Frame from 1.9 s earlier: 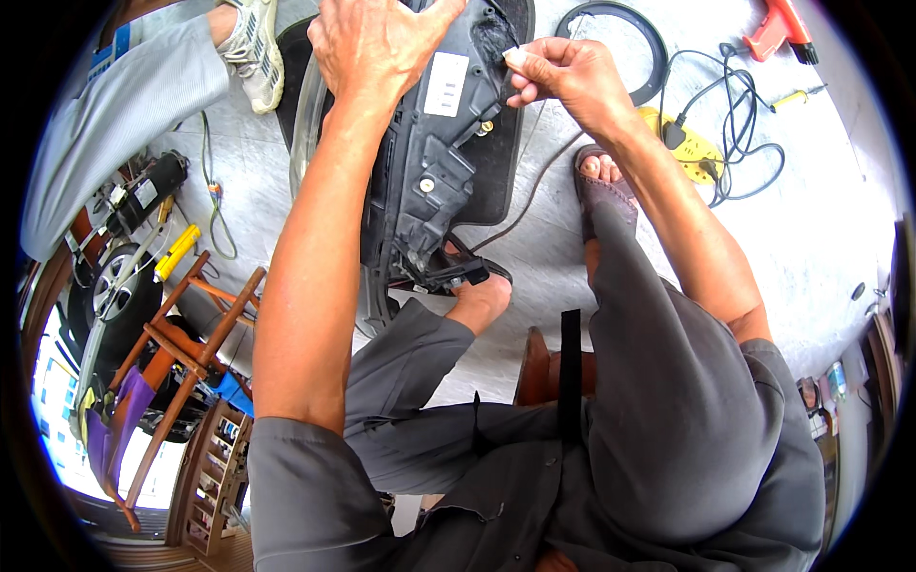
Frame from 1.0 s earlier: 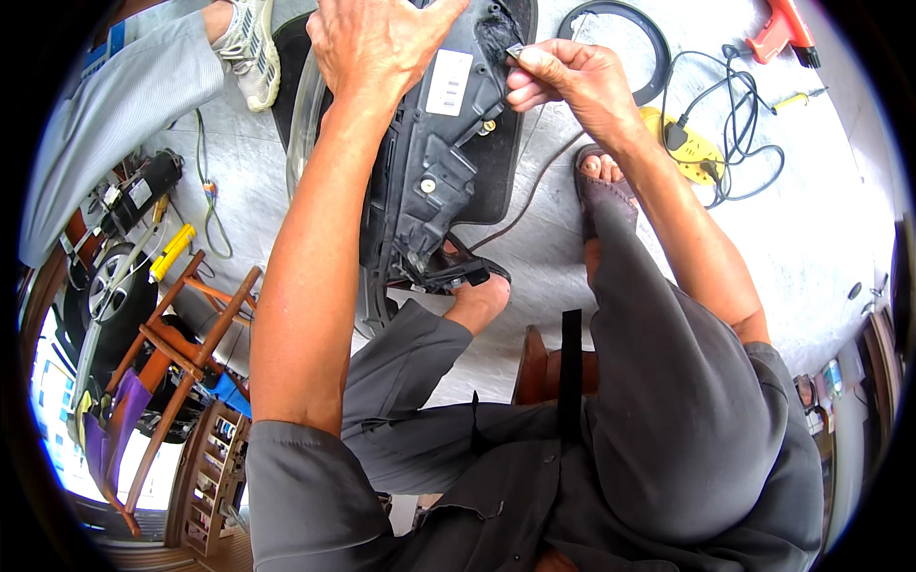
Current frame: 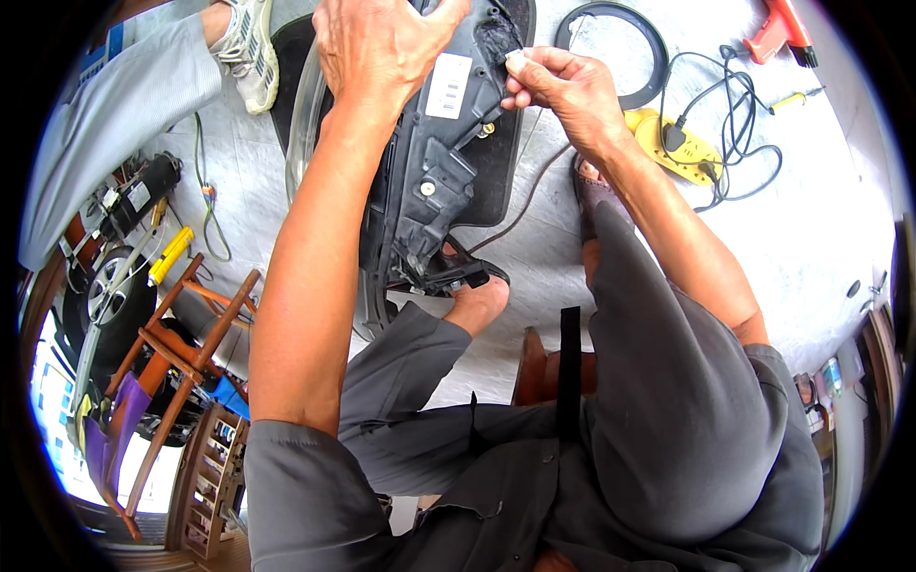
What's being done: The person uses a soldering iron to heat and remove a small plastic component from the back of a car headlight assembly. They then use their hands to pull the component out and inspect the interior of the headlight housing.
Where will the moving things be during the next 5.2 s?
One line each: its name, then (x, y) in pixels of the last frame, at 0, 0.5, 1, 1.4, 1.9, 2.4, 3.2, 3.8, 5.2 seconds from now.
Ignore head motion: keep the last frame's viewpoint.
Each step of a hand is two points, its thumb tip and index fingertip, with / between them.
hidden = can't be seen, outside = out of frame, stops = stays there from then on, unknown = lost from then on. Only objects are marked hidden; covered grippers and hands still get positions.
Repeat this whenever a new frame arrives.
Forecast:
left hand: outside (510, 26)/(515, 12) (517, 26)/(510, 19) (515, 23)/(502, 22) (499, 30)/(495, 29) (494, 49)/(497, 47) (506, 46)/(501, 42) (500, 42)/(496, 37) (505, 31)/(496, 30)
right hand: (513, 65)/(505, 67) (515, 65)/(505, 69) (542, 77)/(512, 61) (525, 70)/(510, 50) (519, 67)/(512, 64) (517, 73)/(512, 78) (516, 71)/(510, 75) (512, 61)/(510, 65) (506, 57)/(500, 65)

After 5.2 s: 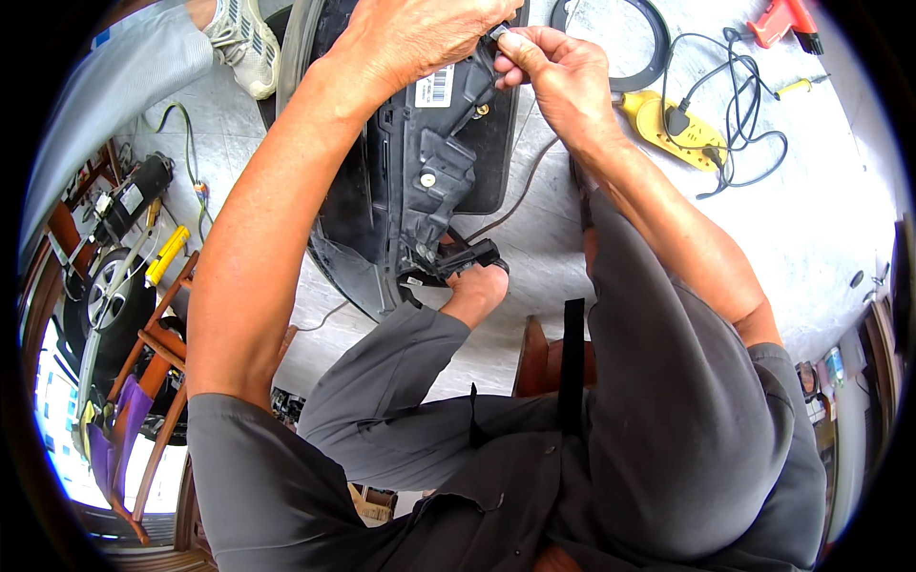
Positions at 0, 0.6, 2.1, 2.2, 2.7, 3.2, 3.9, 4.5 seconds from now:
left hand: (500, 12)/(490, 11) (503, 15)/(490, 13) outside outside outside outside outside outside
right hand: (502, 40)/(496, 48) (500, 38)/(494, 50) (507, 38)/(496, 46) (503, 40)/(495, 47) (502, 41)/(495, 39) (501, 37)/(496, 44) (502, 45)/(506, 11) (492, 41)/outside

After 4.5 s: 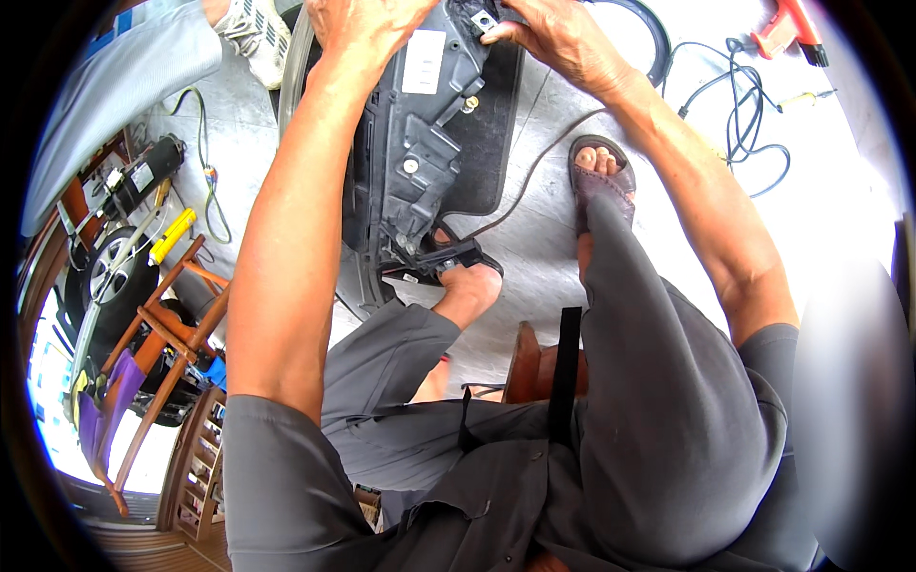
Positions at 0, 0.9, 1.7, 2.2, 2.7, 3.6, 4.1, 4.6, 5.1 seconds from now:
black car headlight assembly: (394, 120) (396, 121) (398, 122) (402, 120) (400, 120) (403, 115) (407, 97) (376, 104) (376, 104)
left hand: outside outside outside outside outside outside outside (395, 288)/(361, 237) (381, 465)/(352, 459)
right hand: (488, 40)/outside (489, 35)/outside (505, 35)/outside (483, 19)/(496, 31) (471, 17)/(486, 31) (497, 57)/(501, 83) (541, 195)/(546, 203) (601, 196)/(601, 197) (793, 317)/(770, 294)

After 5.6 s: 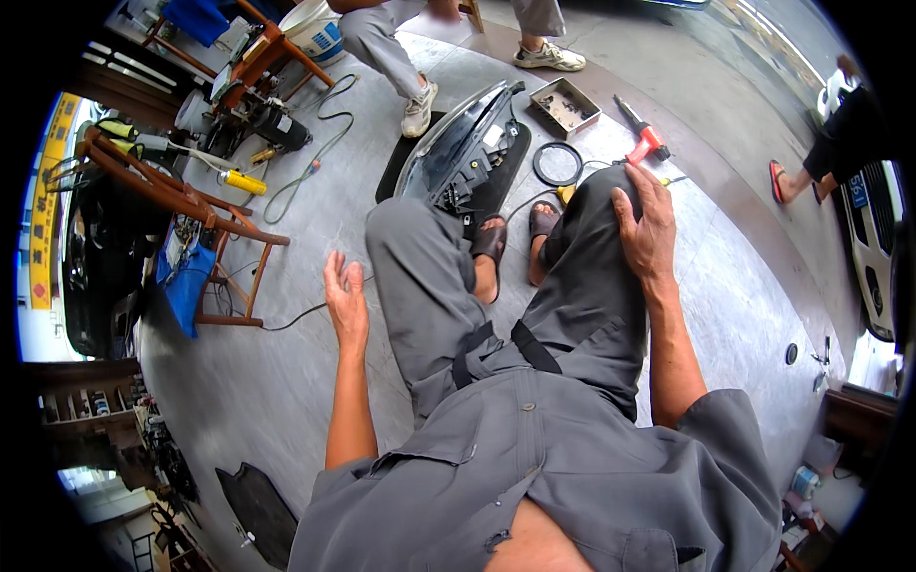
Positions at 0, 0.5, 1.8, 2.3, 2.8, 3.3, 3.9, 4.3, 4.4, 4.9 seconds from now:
black car headlight assembly: (461, 152) (457, 172) (462, 170) (461, 182) (466, 175) (467, 171) stops
left hand: (362, 265)/(334, 252) (425, 266)/(386, 234) (433, 254)/(394, 216) (473, 149)/(446, 113) (499, 132)/(488, 96) stops
right hand: (616, 195)/(631, 171) (642, 198)/(646, 185) (515, 134)/(514, 139) (517, 134)/(516, 138) (515, 140)/(512, 144) stops

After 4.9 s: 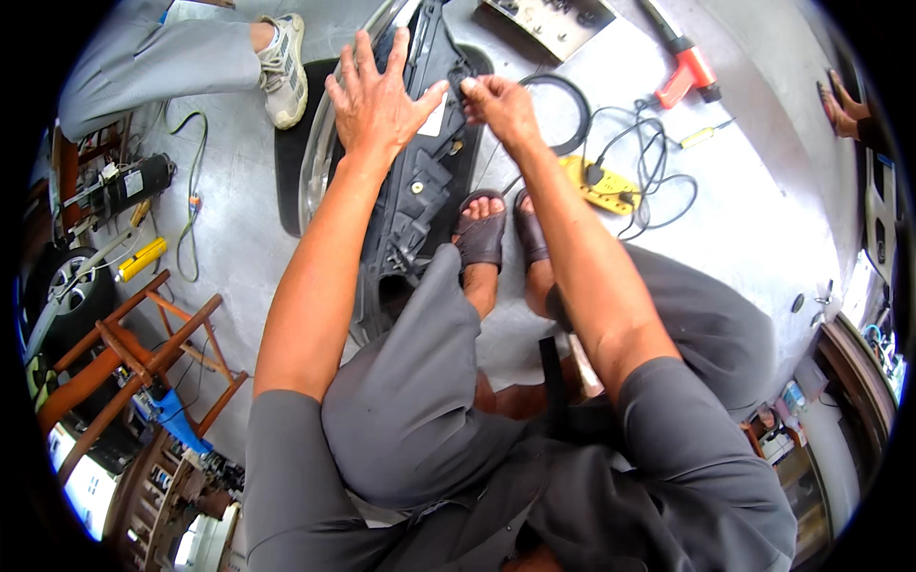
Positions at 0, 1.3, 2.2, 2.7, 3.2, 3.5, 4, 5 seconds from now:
black car headlight assembly: (401, 160) (388, 174) stops
yellow-handled soldering iron: (703, 134) (703, 134) (713, 142) (585, 145) (531, 132) (524, 134) (517, 139) (516, 143)
left hand: (439, 85)/(402, 28) (424, 487)/(368, 464) (402, 487)/(353, 448) (398, 482)/(356, 448) (385, 486)/(351, 454) (380, 489)/(349, 454) stops
right hand: (462, 85)/(462, 95) (538, 415)/(527, 368) (711, 133)/(704, 146) (587, 162)/(580, 158) (536, 140)/(540, 154) (531, 140)/(528, 157) (528, 138)/(511, 159) (525, 143)/(516, 163)

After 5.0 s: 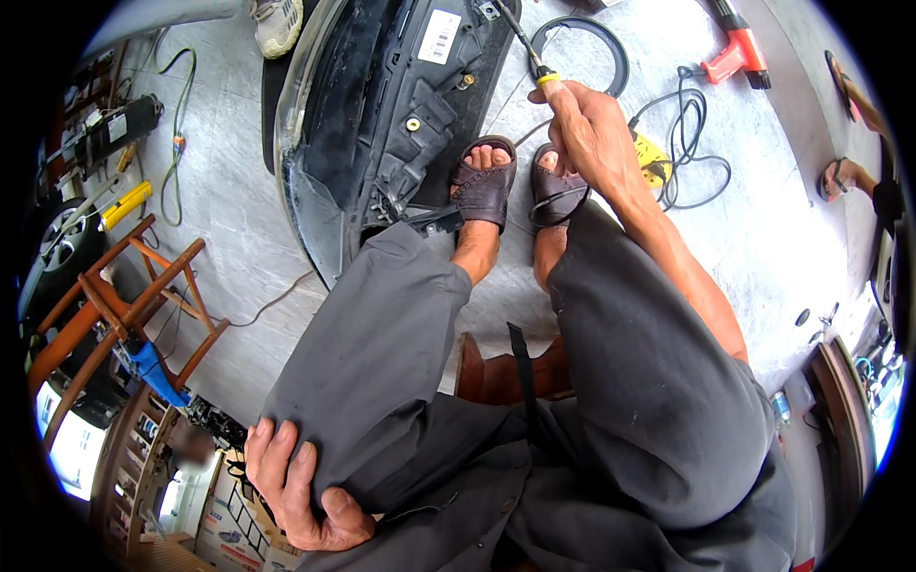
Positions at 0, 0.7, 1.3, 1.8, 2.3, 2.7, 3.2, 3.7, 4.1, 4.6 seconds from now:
black car headlight assembly: (382, 99) (382, 99) (382, 99) (378, 87) (337, 65) (314, 57) (303, 51) (320, 53) (316, 73) (363, 102)
yellow-handled soldering iron: (545, 77) (722, 136) (716, 184) (712, 200) (707, 247) (700, 257) stops
left hand: (332, 495)/(299, 443) (328, 513)/(274, 452) (421, 210)/(380, 176) (391, 192)/(370, 145) (311, 184)/(270, 139) (280, 163)/(237, 140) (254, 161)/(215, 140) (251, 171)/(216, 152) (193, 217)/(194, 191) (262, 194)/(276, 182)
right hand: (554, 84)/(539, 108) (697, 141)/(688, 140) (695, 218)/(693, 221) (702, 196)/(697, 199) (697, 238)/(699, 253) (679, 137)/(670, 138) outside outside outside outside

